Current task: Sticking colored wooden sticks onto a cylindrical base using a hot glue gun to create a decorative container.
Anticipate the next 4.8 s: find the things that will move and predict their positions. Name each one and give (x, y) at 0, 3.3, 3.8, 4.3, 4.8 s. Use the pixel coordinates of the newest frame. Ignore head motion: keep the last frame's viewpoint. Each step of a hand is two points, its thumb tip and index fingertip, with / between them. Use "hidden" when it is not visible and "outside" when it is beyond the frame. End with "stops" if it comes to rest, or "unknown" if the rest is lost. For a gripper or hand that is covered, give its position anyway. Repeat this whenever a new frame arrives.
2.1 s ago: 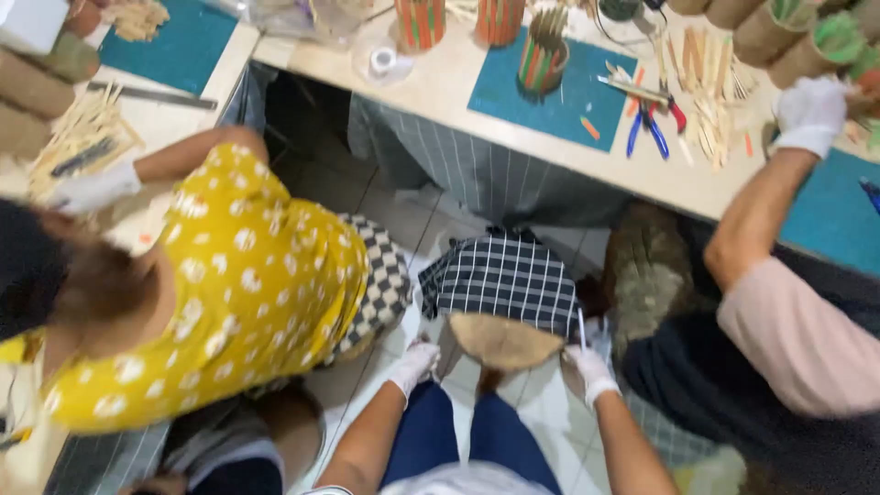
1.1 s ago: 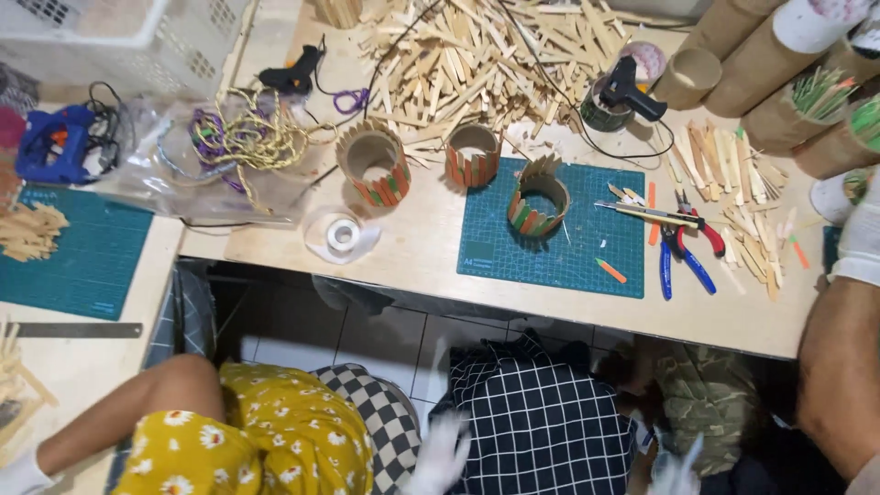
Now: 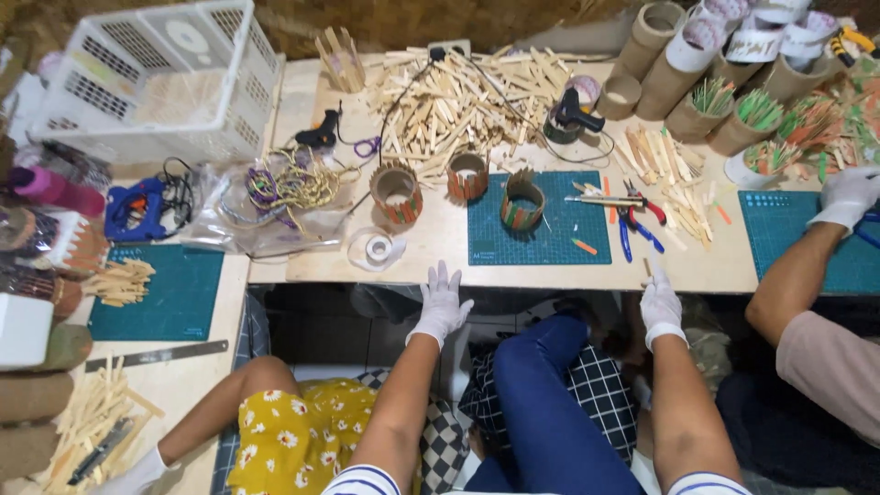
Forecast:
translucent glue stick: (649, 268) hidden (677, 120) (663, 104) (592, 114)
left hand: (472, 303)/(457, 272) (465, 241)/(472, 212) (538, 213)/(533, 187) (572, 189)/(579, 172) (572, 140)/(581, 124)

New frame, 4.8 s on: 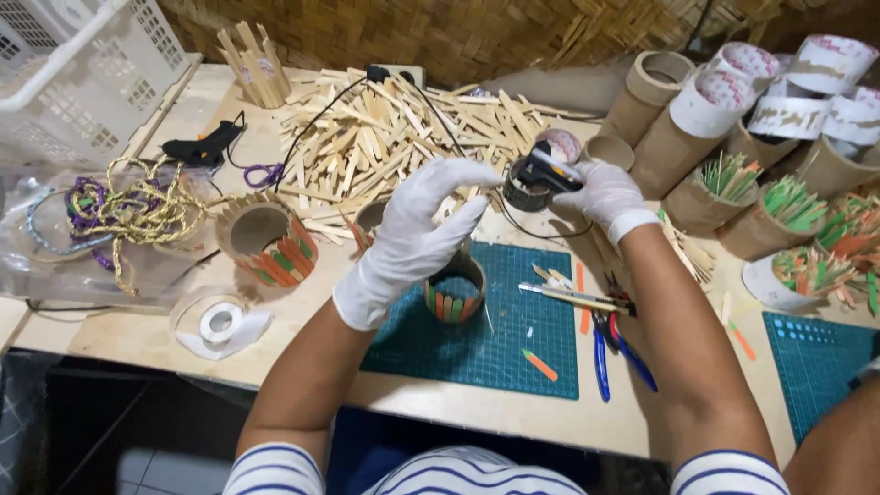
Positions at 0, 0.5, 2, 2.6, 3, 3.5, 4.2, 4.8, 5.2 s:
black hot glue gun: (543, 169) (543, 140) (487, 135) (474, 126) (481, 130) (504, 139) (505, 162) (511, 168) (508, 174)
translucent glue stick: (557, 166) hidden (612, 197) (594, 170) (583, 181) (594, 187) (596, 195) (603, 198) (594, 191)
left hand: (485, 199)/(501, 174) (502, 121)/(513, 99) (489, 211)/(496, 169) (473, 186)/(485, 151) (476, 186)/(489, 162) (490, 195)/(500, 168) (501, 214)/(505, 176) (507, 225)/(512, 187) (510, 225)/(518, 189)
right hand: (558, 201)/(567, 178) (548, 175)/(553, 160) (626, 249)/(635, 207) (627, 232)/(640, 195) (624, 236)/(632, 201) (622, 233)/(632, 203) (633, 238)/(634, 209) (640, 240)/(642, 210) (626, 224)/(625, 196)

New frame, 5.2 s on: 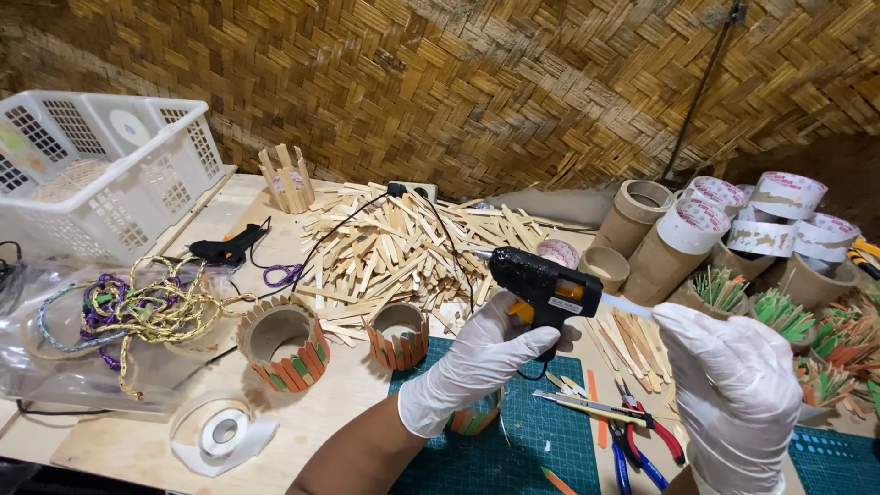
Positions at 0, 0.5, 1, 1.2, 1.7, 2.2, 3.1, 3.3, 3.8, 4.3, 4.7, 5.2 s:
black hot glue gun: (545, 287) (545, 286) (548, 288) (552, 290) (556, 292) (554, 296) (599, 292) (610, 286) (612, 272) (626, 274) (654, 307) (648, 313)
translucent glue stick: (628, 307) (625, 306) (628, 305) (625, 304) (632, 308) (633, 309) (735, 348) (730, 347) (733, 343) (735, 340) (737, 337) (767, 354)
cardboard ring partly covered with colored sticks: (477, 411) (477, 411) (477, 411) (477, 411) (477, 411) (477, 411) (477, 411) (477, 411) (475, 400) (478, 383) (481, 348) (492, 332)
left hand: (548, 335)/(551, 301) (551, 334)/(553, 299) (554, 336)/(556, 298) (557, 338)/(560, 307) (561, 342)/(564, 310) (562, 343)/(565, 306) (566, 386)/(568, 335) (482, 437)/(471, 358) (489, 456)/(448, 357) (483, 429)/(464, 345) (471, 370)/(477, 330) (479, 352)/(492, 321)
right hand: (662, 339)/(661, 312) (659, 331)/(655, 315) (659, 323)/(658, 309) (657, 322)/(648, 303) (665, 317)/(658, 308) (673, 310)/(655, 305) (604, 322)/(590, 301) (612, 315)/(597, 283) (633, 253)/(628, 231) (637, 294)/(630, 275) (623, 336)/(623, 288) (624, 346)/(619, 303)

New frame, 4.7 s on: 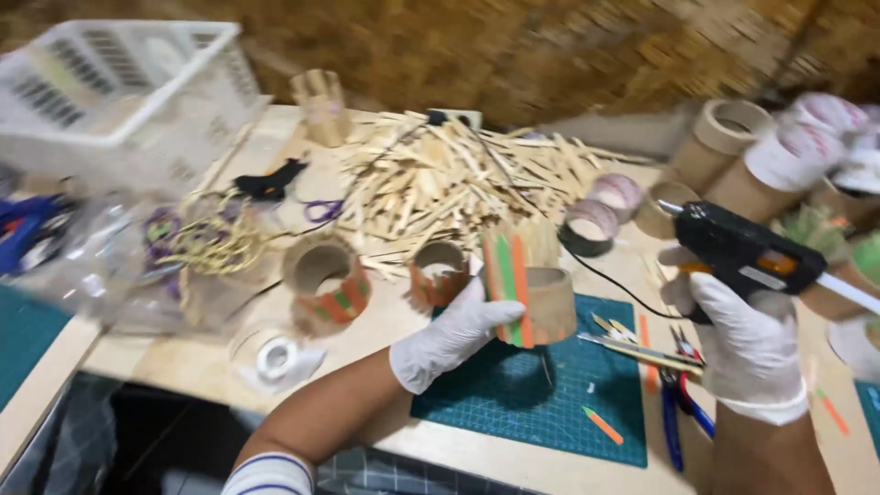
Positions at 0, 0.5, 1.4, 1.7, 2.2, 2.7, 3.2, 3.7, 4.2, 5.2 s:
black hot glue gun: (743, 252) (741, 258) (725, 262) (735, 268) (694, 283) (660, 282) stops
translucent glue stick: (850, 292) outside outside outside (858, 311) (763, 294) (771, 293) (772, 288) (767, 291) (761, 294)
cardboard ring partly covered with colored sticks: (528, 289) (542, 273) (562, 253) (563, 229) (555, 218) (554, 222) (554, 220) (556, 223) stops
left hand: (517, 311)/(525, 269) (528, 293)/(542, 261) (551, 273)/(557, 243) (552, 251)/(553, 219) (551, 240)/(547, 195) (543, 250)/(540, 201) stops
right hand: (698, 283)/(703, 229) (698, 294)/(696, 246) (686, 300)/(691, 246) (693, 308)/(689, 265) (667, 330)/(670, 284) (646, 327)/(651, 289) stops

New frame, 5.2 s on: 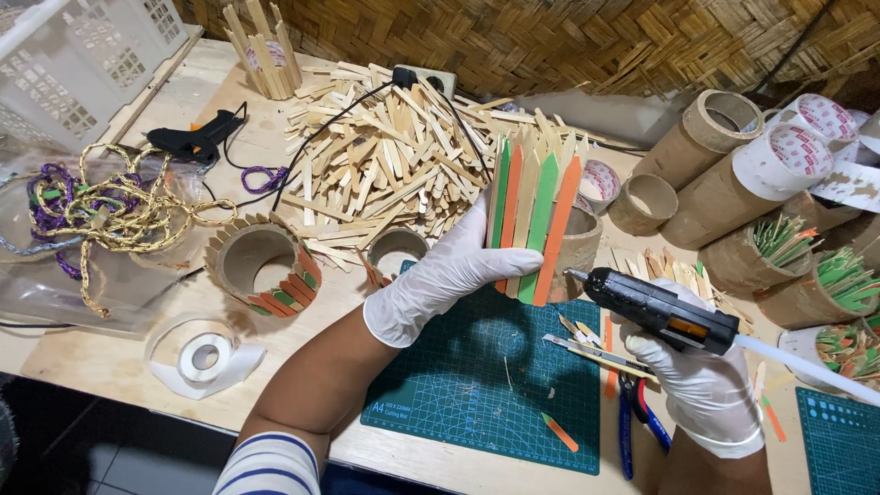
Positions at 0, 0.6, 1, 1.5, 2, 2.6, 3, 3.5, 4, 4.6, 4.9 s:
black hot glue gun: (660, 311) (643, 305) (634, 281) (604, 179) (603, 197) stops
translucent glue stick: (810, 368) (794, 417) (785, 412) (555, 242) (563, 236) stops
cardboard ring partly covered with colored sticks: (545, 224) (536, 200) (511, 182) (452, 142) (499, 171) (545, 331) (539, 339) (535, 334) (532, 324) (525, 322) (523, 322)
left hand: (532, 263)/(527, 185) (540, 256)/(510, 156) (522, 244)/(493, 147) (458, 205)/(442, 154) (510, 221)/(487, 139) (553, 366)/(539, 282) (545, 373)/(528, 290) (541, 367)/(525, 287) (535, 365)/(519, 283) (528, 356)/(510, 273) (528, 358)/(508, 278)
right hand: (630, 344)/(640, 299) (609, 328)/(625, 293) (621, 312)/(633, 277) (599, 203)/(620, 179) (626, 224)/(641, 195) (592, 377)/(611, 330) (561, 362)/(577, 301) (549, 346)/(569, 294) (556, 349)/(563, 292) (609, 356)/(610, 325) (534, 383)/(563, 320)

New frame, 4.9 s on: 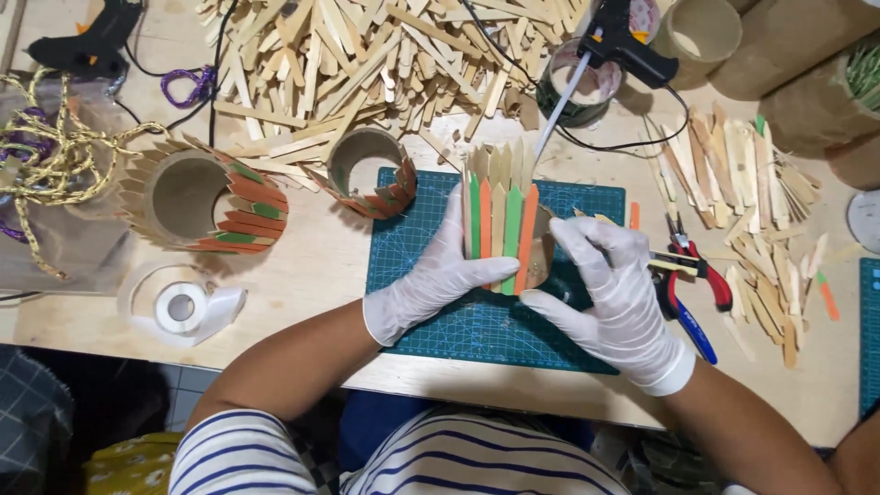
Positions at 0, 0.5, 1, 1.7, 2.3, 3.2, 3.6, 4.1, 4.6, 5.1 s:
cardboard ring partly covered with colored sticks: (506, 227) (505, 225) (500, 221) (491, 212) (490, 211) (499, 219) (508, 222) (505, 218) (508, 224) (513, 224)
plain wooden craft stick: hidden hidden hidden hidden hidden (738, 108) (682, 268) (547, 252) (536, 250) (538, 252)
left hand: (511, 271)/(486, 171) (512, 275)/(483, 171) (510, 273)/(483, 168) (504, 255)/(468, 160) (502, 263)/(478, 194) (508, 266)/(490, 186) (505, 265)/(500, 175) (503, 256)/(486, 157) (509, 262)/(490, 162) (521, 263)/(501, 164)
right hand: (521, 298)/(551, 225) (518, 296)/(533, 221) (514, 289)/(528, 215) (714, 153)/(718, 137) (720, 152)/(734, 129) (740, 104)/(761, 73) (698, 282)/(716, 282) (553, 253)/(569, 170) (534, 248)/(552, 164) (533, 251)/(547, 170)

